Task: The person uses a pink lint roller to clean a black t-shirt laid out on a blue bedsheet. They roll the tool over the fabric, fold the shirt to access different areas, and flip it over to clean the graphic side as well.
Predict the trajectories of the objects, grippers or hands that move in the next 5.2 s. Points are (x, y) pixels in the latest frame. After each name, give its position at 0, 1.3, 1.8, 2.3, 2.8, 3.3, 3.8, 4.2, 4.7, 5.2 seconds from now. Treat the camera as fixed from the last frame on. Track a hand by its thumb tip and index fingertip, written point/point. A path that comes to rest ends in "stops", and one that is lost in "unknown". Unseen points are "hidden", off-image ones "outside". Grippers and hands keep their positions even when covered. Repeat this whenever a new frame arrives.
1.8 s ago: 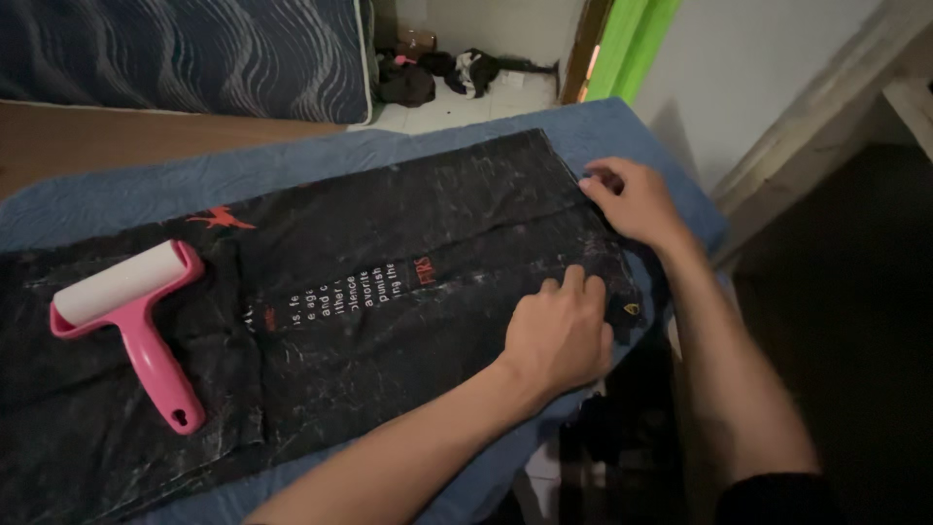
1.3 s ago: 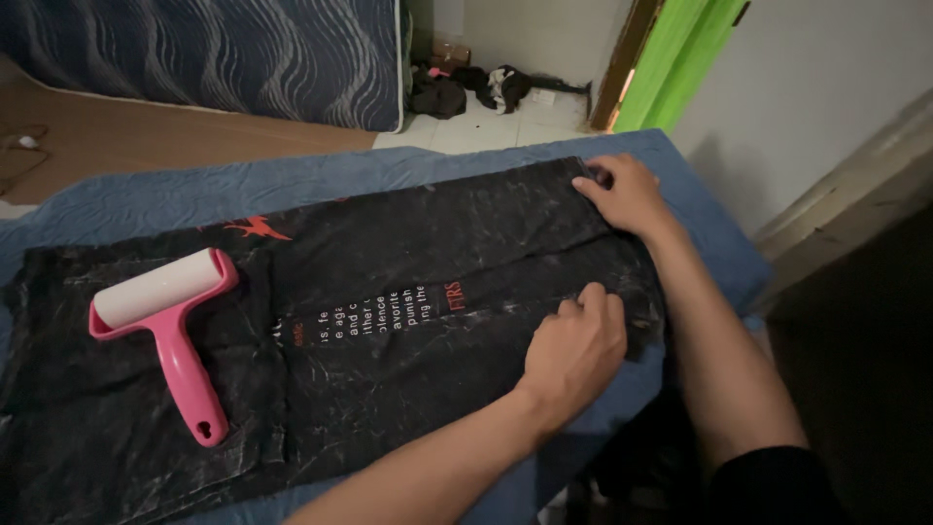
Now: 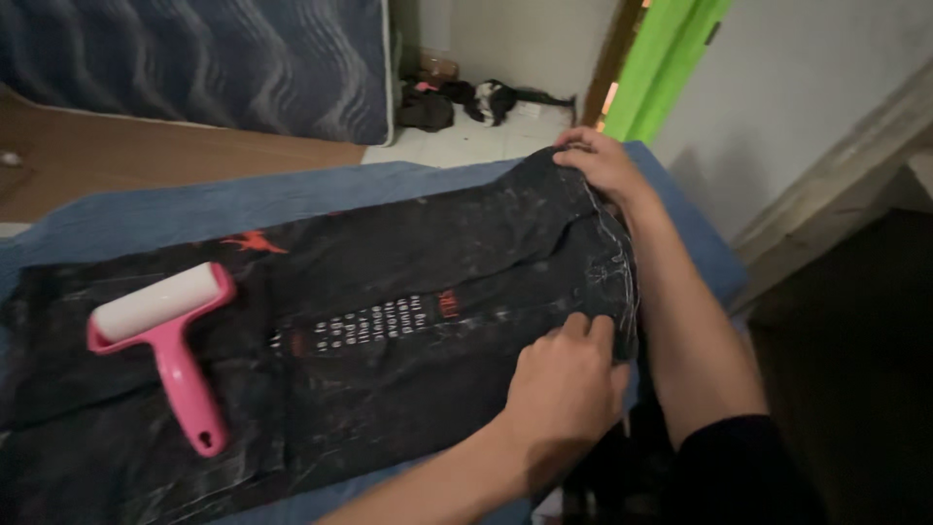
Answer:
black graphic t-shirt: (321, 343) (263, 369) (274, 358) (271, 360) (257, 365) (277, 362) (266, 364) (262, 366) (261, 369) (240, 379)
left hand: (618, 373)/(598, 354) (330, 422)/(325, 433) (329, 395)/(318, 358) (317, 407)/(300, 357) (306, 417)/(293, 367) (326, 362)/(314, 343) (342, 365)/(322, 347) (328, 340)/(323, 338) (328, 349)/(311, 330) (331, 428)/(308, 385)
right hand: (558, 158)/(555, 146) (298, 238)/(292, 218) (317, 228)/(314, 211) (317, 229)/(308, 211) (325, 270)/(330, 252) (341, 352)/(365, 345) (344, 349)/(325, 326) (333, 379)/(329, 337) (329, 388)/(327, 350) (356, 477)/(343, 442)

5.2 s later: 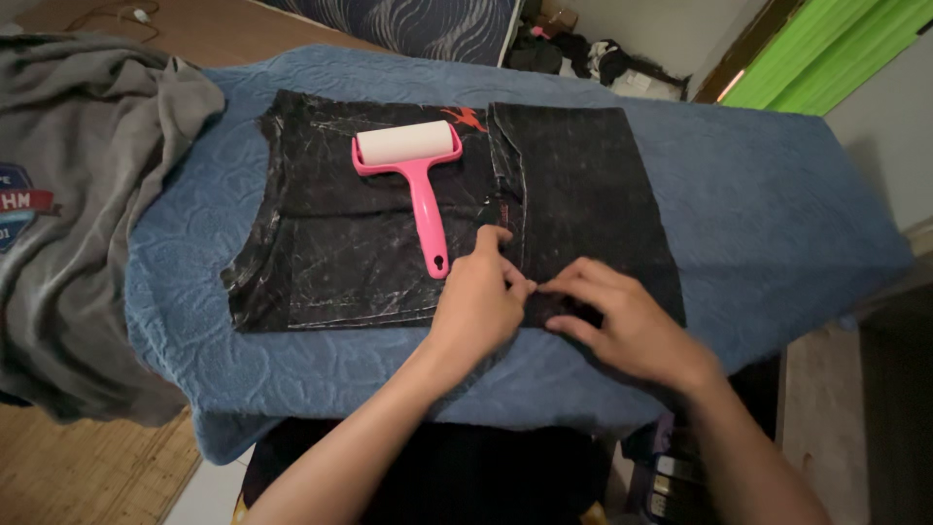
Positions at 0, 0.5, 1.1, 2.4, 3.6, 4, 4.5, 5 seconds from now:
left hand: (525, 281)/(508, 240) (537, 257)/(514, 230) (514, 229)/(500, 175) (507, 190)/(509, 137) (580, 263)/(564, 189) (581, 293)/(548, 207) (574, 194)/(568, 136) (571, 177)/(552, 116)
right hand: (553, 324)/(546, 291) (558, 331)/(558, 318) (551, 340)/(545, 317) (553, 350)/(532, 331) (613, 268)/(651, 211) (610, 279)/(648, 226) (588, 186)/(599, 135) (580, 163)/(603, 120)

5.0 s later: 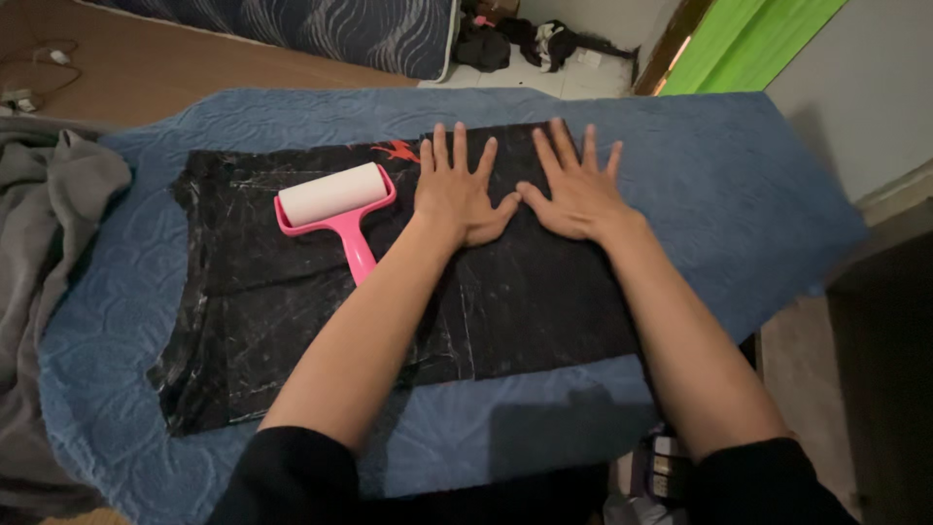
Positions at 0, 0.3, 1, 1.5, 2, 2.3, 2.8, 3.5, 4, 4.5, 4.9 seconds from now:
pink lint roller: (343, 219) (343, 219) (345, 218) (423, 162) (533, 170) (547, 195) (575, 205) (596, 138) (593, 141) (491, 151) (539, 153)
left hand: (516, 199)/(488, 137) (497, 181)/(468, 125) (277, 193)/(274, 195) (348, 208)/(331, 201) (428, 190)/(416, 167) (429, 154)/(415, 133) (437, 132)/(419, 123) (440, 115)/(433, 109) (444, 138)/(425, 133) (433, 115)/(424, 125) (437, 128)/(426, 122)
right hand: (523, 184)/(542, 133) (530, 168)/(554, 121) (334, 273)/(369, 251) (419, 199)/(438, 187) (528, 202)/(547, 196) (551, 238)/(566, 224) (606, 236)/(612, 210) (659, 143)/(624, 107) (648, 138)/(615, 114) (535, 148)/(511, 128) (602, 162)/(562, 134)

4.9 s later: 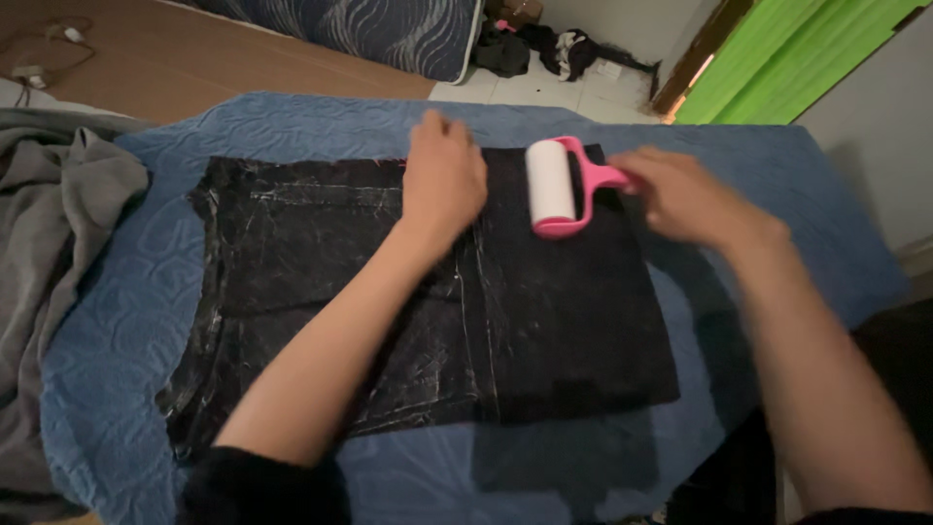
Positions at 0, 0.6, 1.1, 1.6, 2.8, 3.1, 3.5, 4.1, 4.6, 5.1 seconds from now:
pink lint roller: (579, 181) (636, 243) (594, 256) (556, 256) (687, 355) (589, 366) (554, 376) (514, 282) (475, 159) (496, 204)
left hand: (477, 153)/(465, 145) (529, 327)/(501, 220) (537, 341)/(495, 205) (539, 346)/(504, 207) (498, 456)/(494, 443) (490, 471)/(477, 464) (460, 477)/(481, 445) (454, 476)/(477, 433) (445, 473)/(469, 433) (449, 480)/(469, 433)
right hand: (652, 199)/(609, 165) (715, 253)/(670, 223) (674, 277)/(621, 243) (619, 270)/(587, 242) (756, 376)/(713, 341) (651, 391)/(620, 352) (618, 402)/(598, 362) (523, 316)/(544, 315) (482, 178)/(503, 184) (510, 236)/(527, 231)

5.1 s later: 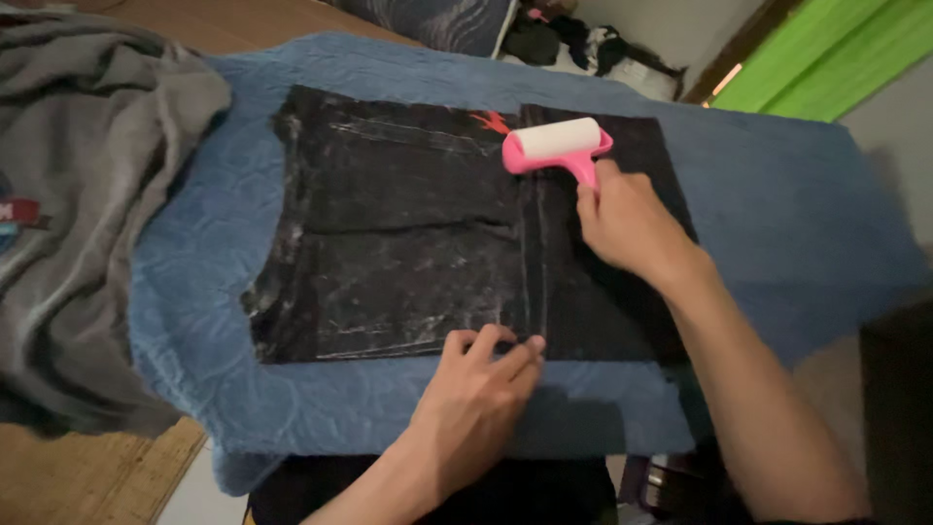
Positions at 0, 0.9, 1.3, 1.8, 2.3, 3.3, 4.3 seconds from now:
pink lint roller: (569, 155) (702, 106) (670, 85) (660, 79) (658, 75) outside (249, 50)
black graphic t-shirt: (478, 236) (478, 236) (477, 231) (476, 233) (477, 232) (425, 245) (403, 244)
left hand: (514, 399)/(535, 359) (680, 375)/(671, 352) (715, 348)/(694, 331) (717, 350)/(699, 329) (726, 353)/(718, 329) (440, 337)/(427, 322) (297, 379)/(258, 351)
right hand: (580, 185)/(594, 184) (700, 153)/(692, 148) (662, 131)/(664, 111) (658, 123)/(658, 107) (658, 118)/(658, 100) (464, 10)/outside (280, 98)/(264, 79)

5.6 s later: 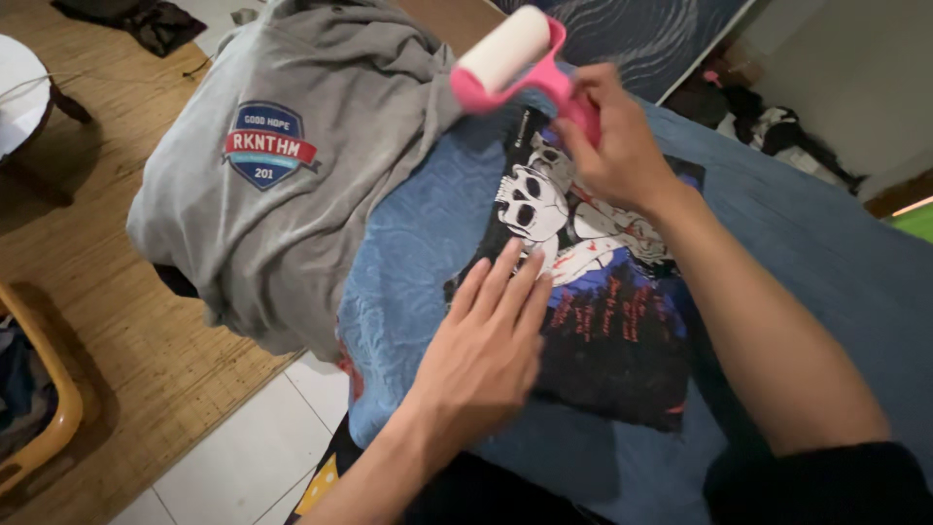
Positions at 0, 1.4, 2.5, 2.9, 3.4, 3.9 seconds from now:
pink lint roller: (531, 70) (593, 336) (731, 344) (732, 367) (721, 322) (573, 246)
left hand: (531, 350)/(539, 276) (453, 396)/(483, 361) (578, 316)/(600, 259) (593, 348)/(612, 259) (535, 327)/(493, 241) (530, 346)/(464, 255)
right hand: (563, 125)/(573, 90) (647, 380)/(628, 328) (768, 406)/(770, 349) (771, 429)/(770, 372) (775, 366)/(770, 322) (618, 279)/(602, 234)

